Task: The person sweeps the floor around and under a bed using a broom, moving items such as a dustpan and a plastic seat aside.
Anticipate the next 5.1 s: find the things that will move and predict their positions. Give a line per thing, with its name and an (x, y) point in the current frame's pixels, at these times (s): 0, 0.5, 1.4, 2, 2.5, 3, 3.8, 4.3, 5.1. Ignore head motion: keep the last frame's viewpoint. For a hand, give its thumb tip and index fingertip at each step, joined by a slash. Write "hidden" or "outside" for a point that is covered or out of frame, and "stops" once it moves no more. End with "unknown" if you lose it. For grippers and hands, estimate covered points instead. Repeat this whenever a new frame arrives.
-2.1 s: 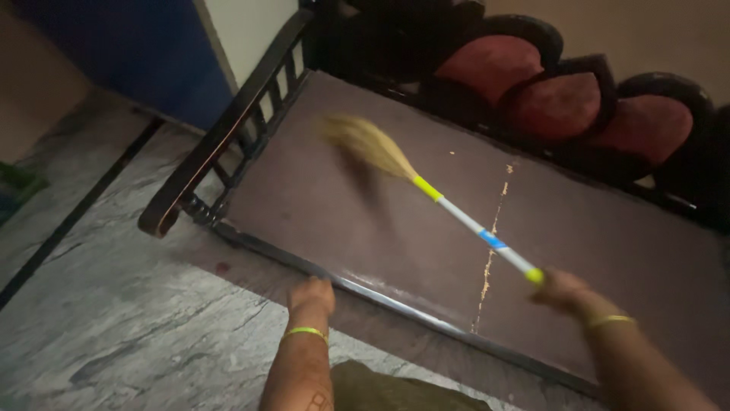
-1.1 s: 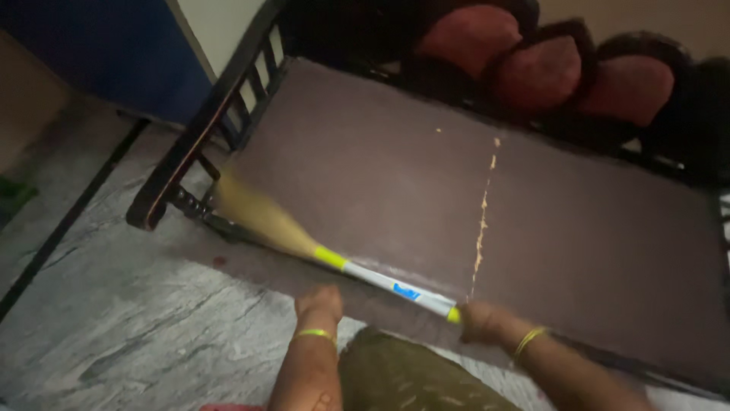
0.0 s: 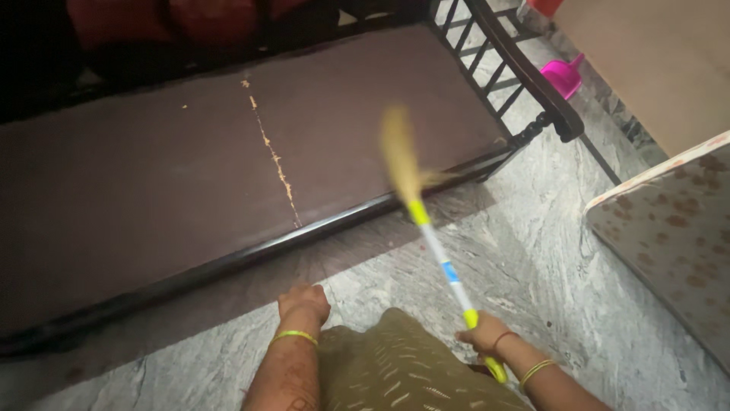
grass broom with yellow and white handle: (429, 234) (326, 267) (286, 276) (381, 200) (237, 224) (188, 159) (186, 236) (349, 116) (406, 95)
left hand: (321, 304)/(317, 298) (302, 291)/(297, 290) (310, 281)/(298, 279) (241, 350)/(233, 344) (221, 333)/(209, 331) outside (222, 303)/(216, 300) (255, 275)/(246, 274) (330, 191)/(319, 185)
right hand: (457, 331)/(471, 331) (446, 291)/(454, 274) (406, 330)/(415, 314) (418, 263)/(427, 274) (318, 303)/(322, 288) (252, 208)/(257, 212) (287, 273)/(277, 256) (393, 169)/(393, 169) (434, 157)/(435, 160)

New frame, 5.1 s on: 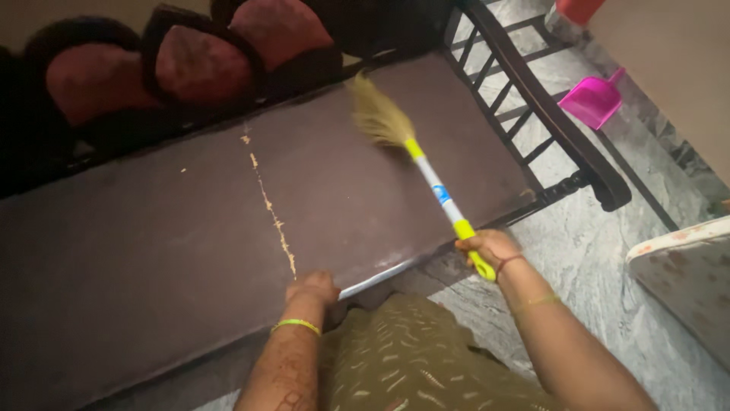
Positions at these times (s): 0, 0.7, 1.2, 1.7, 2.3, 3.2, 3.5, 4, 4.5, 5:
grass broom with yellow and white handle: (425, 169) (432, 44) (408, 79) (396, 109) (433, 125) (426, 170) (450, 181) (479, 202) (481, 233) (454, 260)
left hand: (338, 290)/(328, 278) (290, 227)/(287, 230) (293, 221)/(286, 219) (315, 207)/(307, 205) (344, 212)/(327, 217) (389, 225)/(391, 196) (416, 238)/(431, 237) (316, 237)/(309, 235) (301, 274)/(297, 278) (288, 300)/(286, 294)
right hand: (460, 242)/(462, 244) (425, 101)/(425, 103) (401, 132)/(400, 134) (393, 194)/(393, 197) (416, 212)/(415, 209) (399, 249)/(399, 259) (443, 243)/(450, 236) (460, 259)/(456, 272) (459, 276)/(455, 286) (454, 313)/(448, 325)

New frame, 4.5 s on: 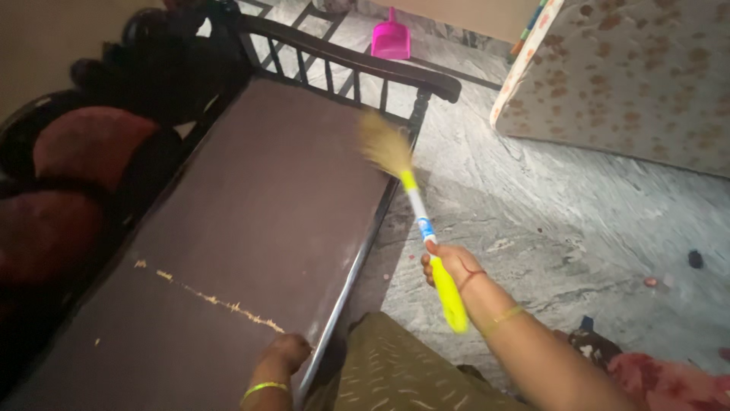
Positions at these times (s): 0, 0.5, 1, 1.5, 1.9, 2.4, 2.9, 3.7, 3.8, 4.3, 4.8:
grass broom with yellow and white handle: (416, 203) (413, 237) (398, 284) (386, 391) (463, 329) outside outside outside outside (459, 402) outside
left hand: (305, 347)/(304, 354) (310, 378)/(305, 375) (315, 394)/(315, 388) outside outside outside outside outside outside outside outside
right hand: (426, 245)/(428, 255) (442, 275)/(446, 287) (442, 350)/(448, 346) outside/(484, 404) (466, 402)/(484, 409) outside outside outside outside outside outside

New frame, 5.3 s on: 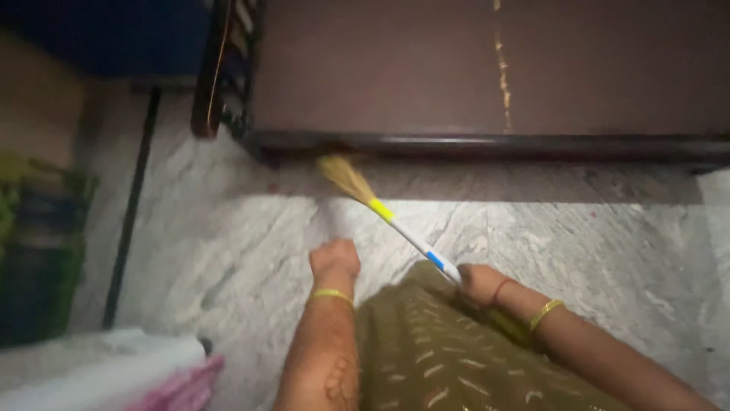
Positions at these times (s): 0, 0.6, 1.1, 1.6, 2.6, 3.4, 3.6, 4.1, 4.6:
grass broom with yellow and white handle: (401, 229) (381, 222) (347, 247) (337, 242) (509, 229) (535, 216) (589, 212) (587, 212) (699, 190)
left hand: (347, 253)/(349, 253) (275, 310)/(280, 307) (274, 340)/(274, 339) (280, 345)/(278, 344) (520, 270)/(516, 266) (570, 258)/(552, 246) (615, 310)/(577, 247) (631, 342)/(645, 337) (662, 291)/(649, 290)
right hand: (457, 288)/(458, 283) (434, 268)/(436, 254) (394, 288)/(399, 273) (379, 279)/(382, 263) (508, 270)/(493, 273) (538, 262)/(524, 268) (579, 252)/(571, 257) (580, 255)/(578, 260) (646, 231)/(643, 234)

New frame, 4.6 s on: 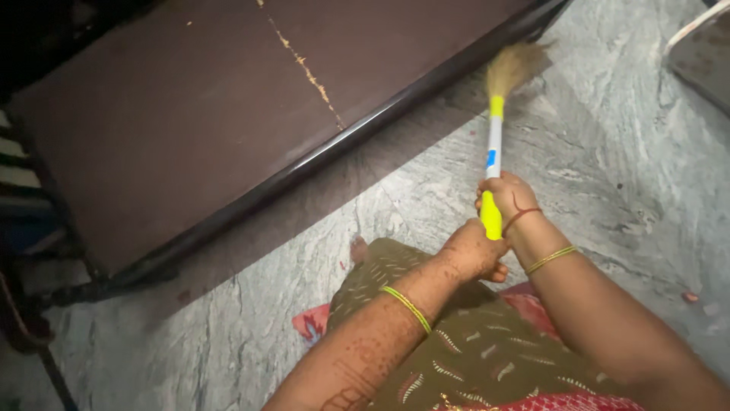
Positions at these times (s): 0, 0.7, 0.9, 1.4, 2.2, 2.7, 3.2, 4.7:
grass broom with yellow and white handle: (495, 134) (498, 97) (495, 76) (507, 82) (515, 99) outside (434, 73) (260, 135)
left hand: (508, 243)/(502, 244) (484, 168)/(485, 169) (474, 175)/(478, 167) (505, 180)/(506, 153) (611, 184)/(631, 154) (654, 124)/(645, 131) (650, 154)/(643, 152) (359, 201)/(357, 184)
right hand: (483, 184)/(483, 187) (490, 132)/(487, 136) (487, 129)/(485, 135) (494, 140)/(496, 141) (542, 142)/(534, 145) (625, 64)/(624, 61) (522, 125)/(493, 114) (334, 180)/(317, 150)

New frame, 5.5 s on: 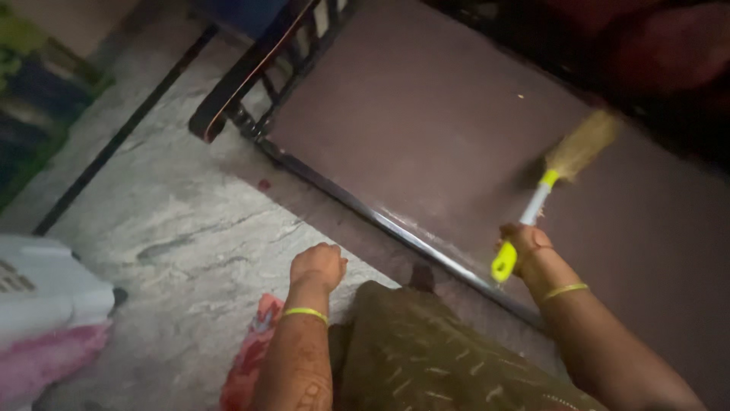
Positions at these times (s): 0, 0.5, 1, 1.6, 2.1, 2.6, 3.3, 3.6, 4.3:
grass broom with yellow and white handle: (543, 192) (421, 126) (413, 154) (470, 187) (452, 252) outside (578, 282) (522, 155) (542, 7)
left hand: (345, 260)/(335, 261) (366, 282)/(364, 281) (368, 276)/(367, 277) (381, 280)/(370, 272) (390, 312)/(384, 303) (473, 369)/(466, 355) (504, 365)/(496, 340) (423, 275)/(417, 267) (382, 256)/(379, 251)
right hand: (505, 226)/(508, 232) (493, 197)/(486, 161) (471, 229)/(467, 193) (528, 279)/(530, 247) (513, 345)/(517, 313) outside outside/(595, 372) (553, 275)/(548, 239) (538, 90)/(533, 89)

